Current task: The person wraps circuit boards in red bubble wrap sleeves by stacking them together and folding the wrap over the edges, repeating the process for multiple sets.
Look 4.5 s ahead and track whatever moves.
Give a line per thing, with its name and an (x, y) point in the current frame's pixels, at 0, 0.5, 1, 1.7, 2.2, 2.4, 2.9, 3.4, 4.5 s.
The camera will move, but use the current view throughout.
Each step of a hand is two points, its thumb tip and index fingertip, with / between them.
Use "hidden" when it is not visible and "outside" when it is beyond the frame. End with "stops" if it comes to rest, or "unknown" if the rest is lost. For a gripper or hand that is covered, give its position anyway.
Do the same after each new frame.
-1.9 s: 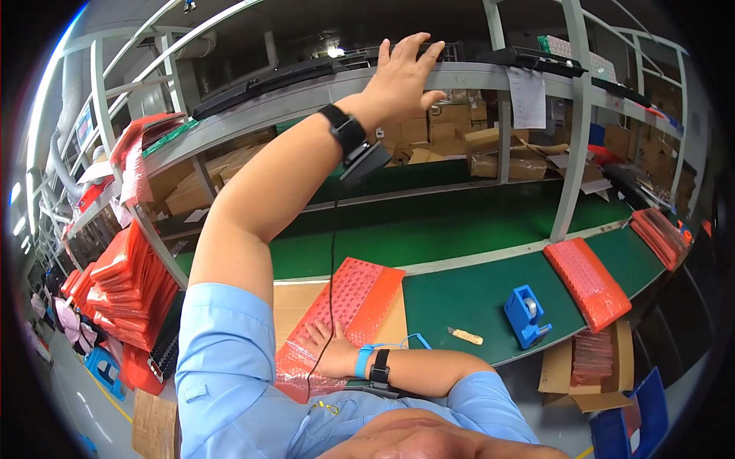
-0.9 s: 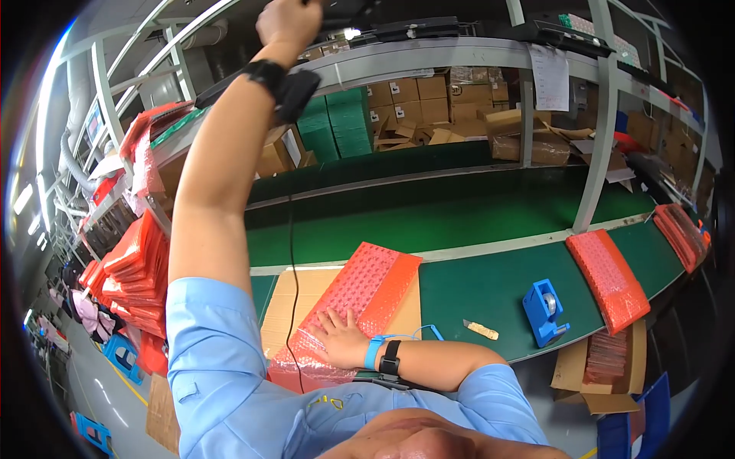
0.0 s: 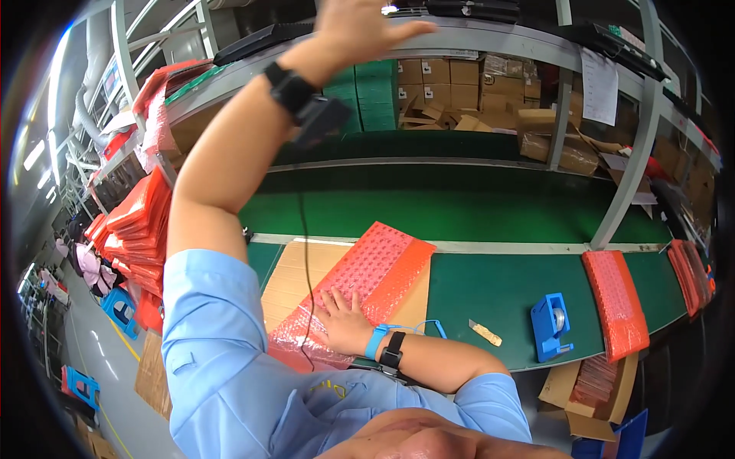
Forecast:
black slotted board rack: (262, 41) (284, 20) hidden hidden hidden hidden hidden hidden hidden
left hand: (423, 13)/outside (238, 25)/(240, 10) outside outside (495, 8)/outside (490, 10)/outside (607, 58)/(604, 1) (586, 33)/(589, 16) outside

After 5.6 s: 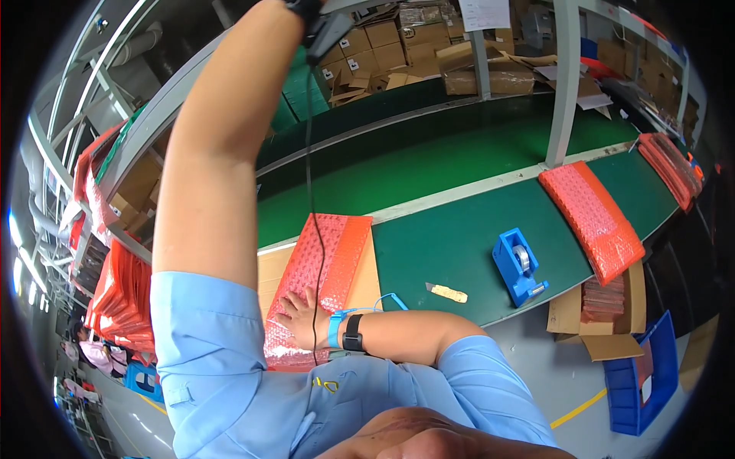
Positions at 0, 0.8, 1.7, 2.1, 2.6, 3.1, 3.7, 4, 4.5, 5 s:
red bubble wrap bundle of boards with loose end: (322, 273) (322, 273) (322, 273) (338, 325) (353, 311) (383, 293) (325, 289) (311, 327) (299, 330) (300, 329)
white keyboard circuit board: hidden (250, 214) (259, 232) (307, 261) (316, 277) (326, 275) (273, 280) (290, 336) stops
right hand: (289, 341)/(278, 315) (298, 338)/(284, 311) (296, 327)/(285, 296) (313, 235)/(314, 238) (345, 248)/(360, 250) (338, 210)/(350, 209) (300, 193)/(298, 182) (361, 292)/(354, 279) (349, 303)/(345, 286) (344, 303)/(340, 289)

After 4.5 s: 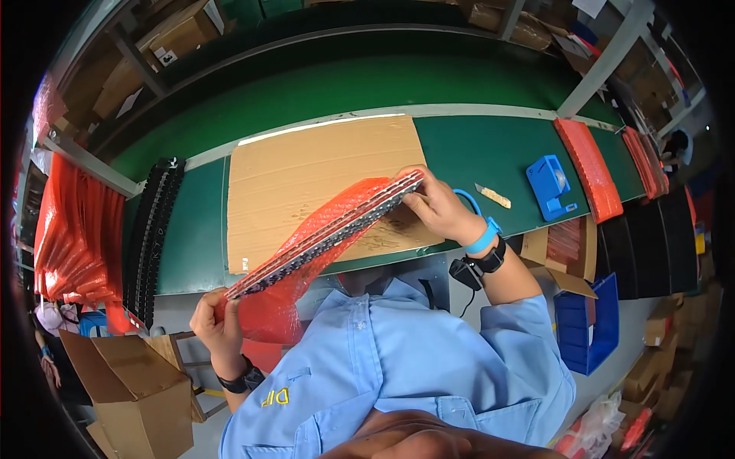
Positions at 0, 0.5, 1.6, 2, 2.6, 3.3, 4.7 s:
red bubble wrap bundle of boards with loose end: (325, 233) (324, 232) (337, 210) (347, 196) (349, 191) stops
sealed red bubble wrap package: (589, 168) (589, 168) (589, 168) (589, 168) (589, 168) (597, 167) (276, 199)
left hand: (232, 295)/(226, 297) (230, 292)/(223, 293) (304, 292)/(315, 290) (311, 295)/(323, 292) (304, 262)/(297, 252) (314, 253)/(307, 243) (182, 292)/(228, 260)
right hand: (403, 197)/(399, 177) (393, 197)/(385, 181) (325, 187)/(324, 167) (317, 254)/(305, 218) (318, 263)/(300, 224) (622, 216)/(611, 209) (378, 197)/(343, 156)

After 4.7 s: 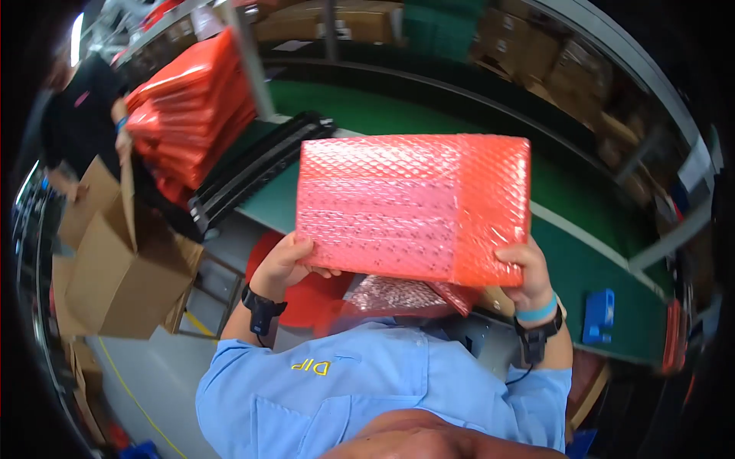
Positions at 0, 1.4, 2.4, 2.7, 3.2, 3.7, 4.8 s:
red bubble wrap bundle of boards with loose end: (413, 296) (413, 296) (413, 296) (413, 296) (413, 296) (413, 296) (465, 235)
sealed red bubble wrap package: (413, 209) (139, 74) (123, 108) (143, 113) hidden hidden hidden
sealed red bubble wrap package: (189, 71) (189, 71) (189, 71) (189, 71) (180, 60) (172, 61) hidden
left hand: (286, 221)/(333, 227) (134, 99)/(127, 89) (130, 112)/(137, 108) (149, 115)/(140, 128) (171, 66)/(177, 80) (156, 70)/(155, 67) (153, 81)/(148, 74)
right hand: (501, 254)/(487, 211) (472, 258)/(466, 240) (505, 287)/(502, 282) (490, 276)/(489, 276) (493, 264)/(489, 270) (491, 266)/(488, 271) (497, 263)/(493, 268)

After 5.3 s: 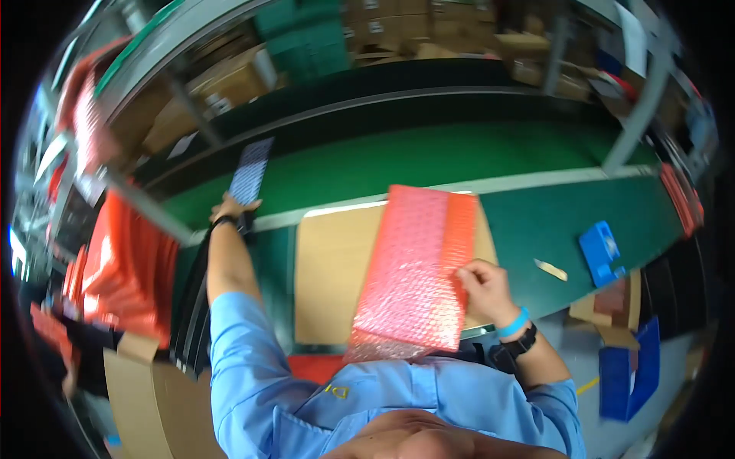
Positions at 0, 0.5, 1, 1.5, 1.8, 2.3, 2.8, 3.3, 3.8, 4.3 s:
red bubble wrap bundle of boards with loose end: (416, 270) (424, 265) (411, 298) (441, 297) (445, 290) (446, 287) (448, 285) (445, 287) (447, 270) (423, 327)
white keyboard circuit board: (250, 170) (316, 118) (496, 205) (413, 265) (410, 268) (410, 264) (411, 264) (410, 264) (415, 252) (430, 338)
left hand: (258, 206)/(225, 192) (293, 169)/(277, 157) (378, 321)/(329, 287) (376, 323)/(360, 302) (377, 327)/(360, 305) (375, 322)/(363, 306) (375, 321)/(363, 306) (376, 323)/(358, 306) (378, 320)/(360, 304) (344, 364)/(332, 353)
right hand: (459, 272)/(457, 274) (472, 265)/(467, 268) (450, 262)/(439, 246) (457, 221)/(430, 213) (462, 228)/(441, 215) (432, 200)/(435, 174) (431, 201)/(431, 174) (429, 198)/(429, 173) (429, 168)/(420, 152) (508, 319)/(507, 294)

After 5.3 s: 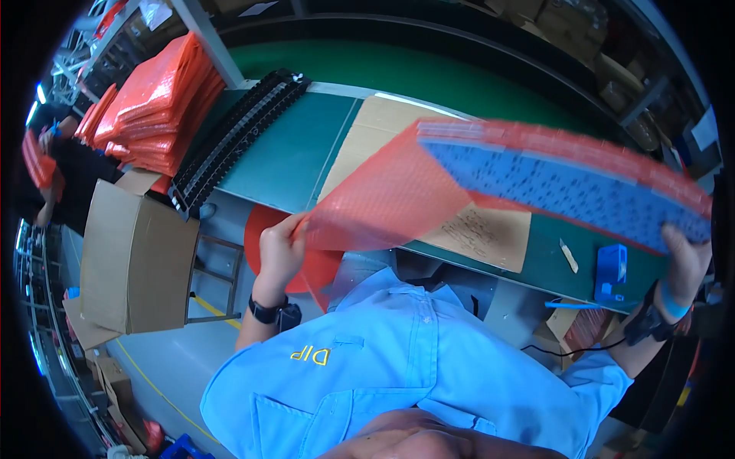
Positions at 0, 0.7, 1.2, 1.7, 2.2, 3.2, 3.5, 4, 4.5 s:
red bubble wrap bundle of boards with loose end: (505, 172) (465, 180) (454, 181) (459, 170) (449, 171) (454, 230) (439, 228) (426, 220) (435, 228)
left hand: (306, 225)/(309, 216) (314, 293)/(325, 290) (318, 298)/(327, 296) (387, 192)/(373, 178) (388, 189)/(380, 165) (329, 227)/(319, 223) (328, 229)/(317, 226) (350, 234)/(335, 210) (360, 254)/(352, 224)
right hand: (674, 229)/(680, 198) (427, 194)/(438, 167) (403, 201)/(411, 170) (404, 194)/(414, 161) (472, 100)/(482, 104) (528, 240)/(558, 222) (489, 259)/(507, 243) (495, 241)/(515, 219) (511, 236)/(528, 216)

